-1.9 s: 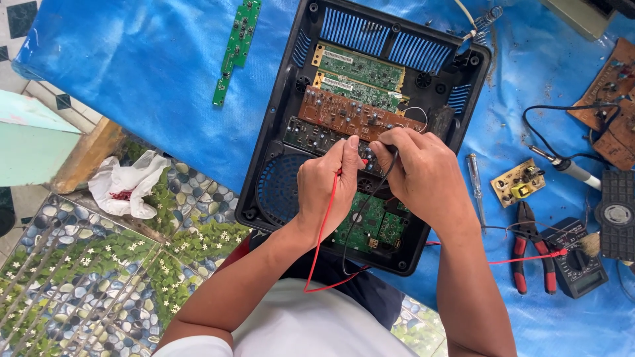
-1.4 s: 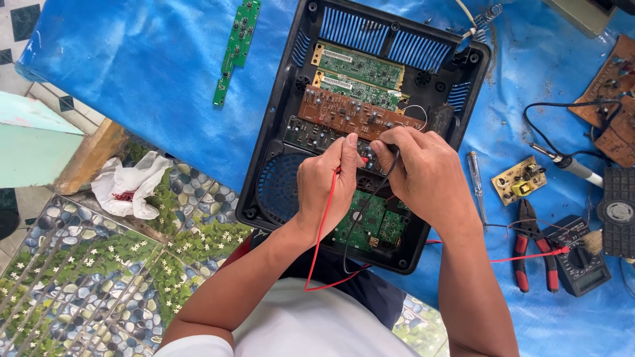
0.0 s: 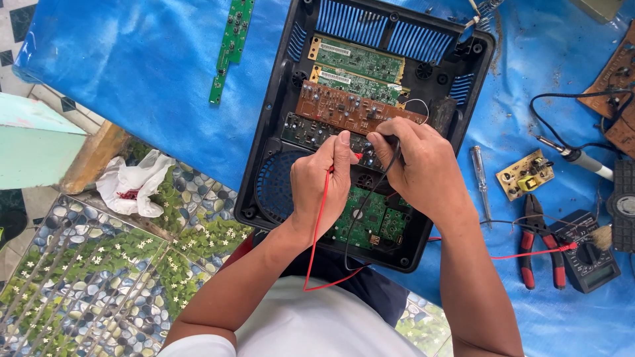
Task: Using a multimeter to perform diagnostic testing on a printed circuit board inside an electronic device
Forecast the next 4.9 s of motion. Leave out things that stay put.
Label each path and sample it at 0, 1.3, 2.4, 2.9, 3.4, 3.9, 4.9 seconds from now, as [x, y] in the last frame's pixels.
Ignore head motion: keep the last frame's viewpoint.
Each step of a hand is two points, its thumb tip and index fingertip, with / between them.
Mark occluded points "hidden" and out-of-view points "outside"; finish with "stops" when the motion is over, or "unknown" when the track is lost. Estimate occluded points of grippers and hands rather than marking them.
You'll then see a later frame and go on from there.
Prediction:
black multimeter probe: [393, 142] [396, 145] [394, 150] [389, 152] [384, 153] stops
right hand: [371, 135]/[376, 139] [376, 138]/[378, 142] [376, 145]/[379, 149] [371, 147]/[375, 151] [366, 147]/[368, 150] stops

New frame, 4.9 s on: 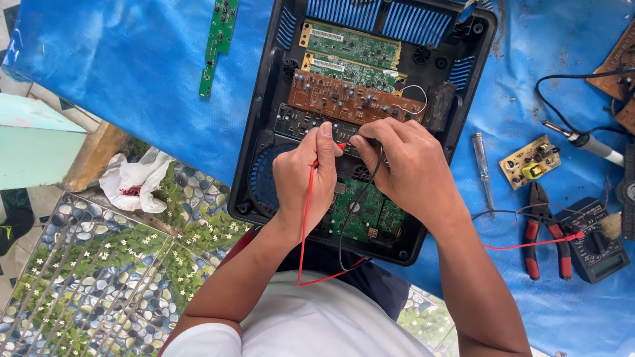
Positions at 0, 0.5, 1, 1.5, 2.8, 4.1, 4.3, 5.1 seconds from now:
red multimeter probe: [341, 147] [333, 142] [330, 143] [329, 139] [332, 140] [336, 142] stops
left hand: [324, 127]/[339, 156] [314, 120]/[330, 148] [311, 117]/[327, 146] [310, 119]/[327, 146] [313, 122]/[329, 150] [319, 122]/[335, 150] stops
right hand: [356, 138]/[359, 139] [357, 134]/[358, 135] [354, 135]/[354, 132] [355, 133]/[356, 130] [355, 129]/[354, 126] [356, 129]/[357, 131] [357, 129]/[358, 130] [360, 128]/[363, 129]

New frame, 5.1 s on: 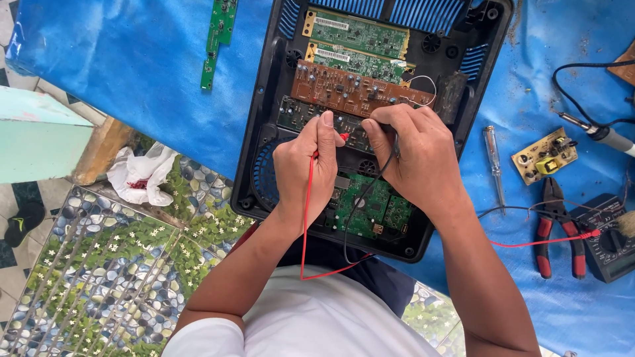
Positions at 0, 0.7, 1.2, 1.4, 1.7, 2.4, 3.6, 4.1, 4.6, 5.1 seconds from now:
red multimeter probe: [343, 137] [353, 142] [355, 141] [355, 141] [355, 141] [358, 143] [353, 133] [349, 134] [324, 133] [309, 135]
black multimeter probe: [387, 129] [402, 124] [401, 124] [400, 125] [395, 126] [398, 125] [394, 124] [399, 123] [394, 123] [373, 128]
left hand: [325, 115]/[342, 143] [338, 123]/[352, 151] [341, 124]/[353, 152] [342, 123]/[354, 151] [342, 124]/[353, 151] [346, 123]/[358, 153] [338, 121]/[351, 147] [333, 121]/[346, 149] [300, 120]/[324, 145] [283, 123]/[309, 147]
right hand: [365, 121]/[368, 122] [379, 116]/[383, 120] [379, 115]/[382, 120] [378, 116]/[381, 123] [372, 119]/[376, 122] [377, 117]/[380, 121] [373, 118]/[374, 117] [377, 117]/[379, 116] [374, 113]/[372, 113] [357, 124]/[353, 117]

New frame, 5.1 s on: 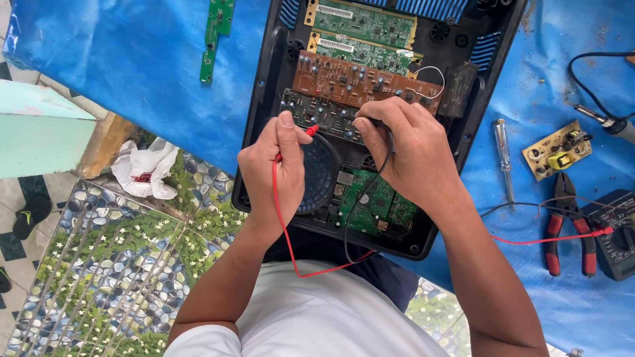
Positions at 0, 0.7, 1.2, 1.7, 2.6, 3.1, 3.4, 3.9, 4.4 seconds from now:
red multimeter probe: [311, 131] [316, 122] [319, 122] [318, 117] [321, 116] [321, 116] [305, 119] [307, 109] [302, 109]
black multimeter probe: [378, 123] [365, 122] [363, 124] [371, 116] [349, 108] [351, 106] [362, 111] [351, 113] [350, 113]
left hand: [283, 118]/[310, 143] [297, 105]/[317, 132] [297, 103]/[319, 133] [295, 98]/[319, 127] [299, 90]/[324, 123] [293, 97]/[321, 129] [277, 101]/[307, 129] [282, 92]/[309, 118] [276, 91]/[304, 118]
right hand: [361, 119]/[357, 112] [348, 118]/[347, 115] [345, 119]/[344, 115] [351, 110]/[351, 106] [352, 98]/[355, 96] [357, 97]/[356, 97] [342, 108]/[343, 105] [338, 112]/[334, 105] [335, 111]/[332, 105]

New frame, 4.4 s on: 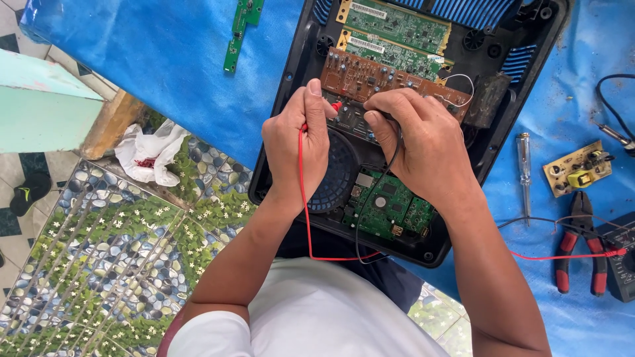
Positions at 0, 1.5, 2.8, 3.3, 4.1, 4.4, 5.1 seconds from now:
red multimeter probe: [335, 106] [328, 105] [327, 107] [316, 116] [319, 121] [321, 124] [339, 124]
black multimeter probe: [383, 114] [356, 105] [356, 106] [350, 125] [343, 130] [352, 130] [361, 118]
left hand: [312, 86]/[335, 116] [303, 84]/[328, 114] [304, 88]/[325, 115] [296, 103]/[312, 128] [300, 107]/[316, 129] [300, 110]/[318, 134] [324, 111]/[335, 135]
right hand: [368, 112]/[365, 104] [369, 110]/[357, 100] [365, 113]/[355, 102] [357, 130]/[355, 120] [344, 136]/[350, 130] [359, 133]/[357, 124] [367, 126]/[368, 121]

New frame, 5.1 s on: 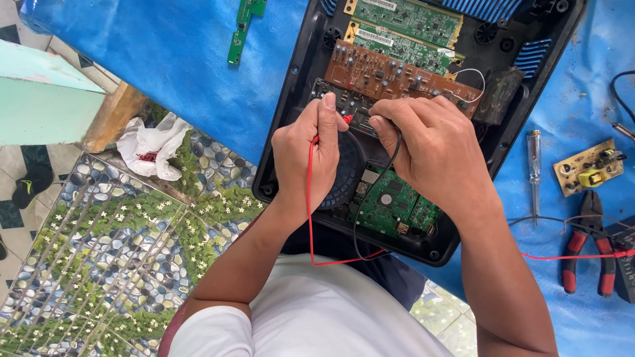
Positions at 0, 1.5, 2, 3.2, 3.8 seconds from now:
red multimeter probe: [346, 119] [302, 105] [291, 129] [301, 101] [309, 95]
black multimeter probe: [369, 113] [330, 93] [318, 86] [334, 76] [338, 88]
left hand: [331, 106]/[342, 130] [293, 96]/[301, 115] [296, 91]/[298, 117] [288, 92]/[301, 111] [299, 82]/[310, 105]
right hand: [375, 121]/[376, 116] [341, 104]/[340, 94] [327, 92]/[328, 83] [344, 66]/[348, 62] [344, 82]/[347, 80]

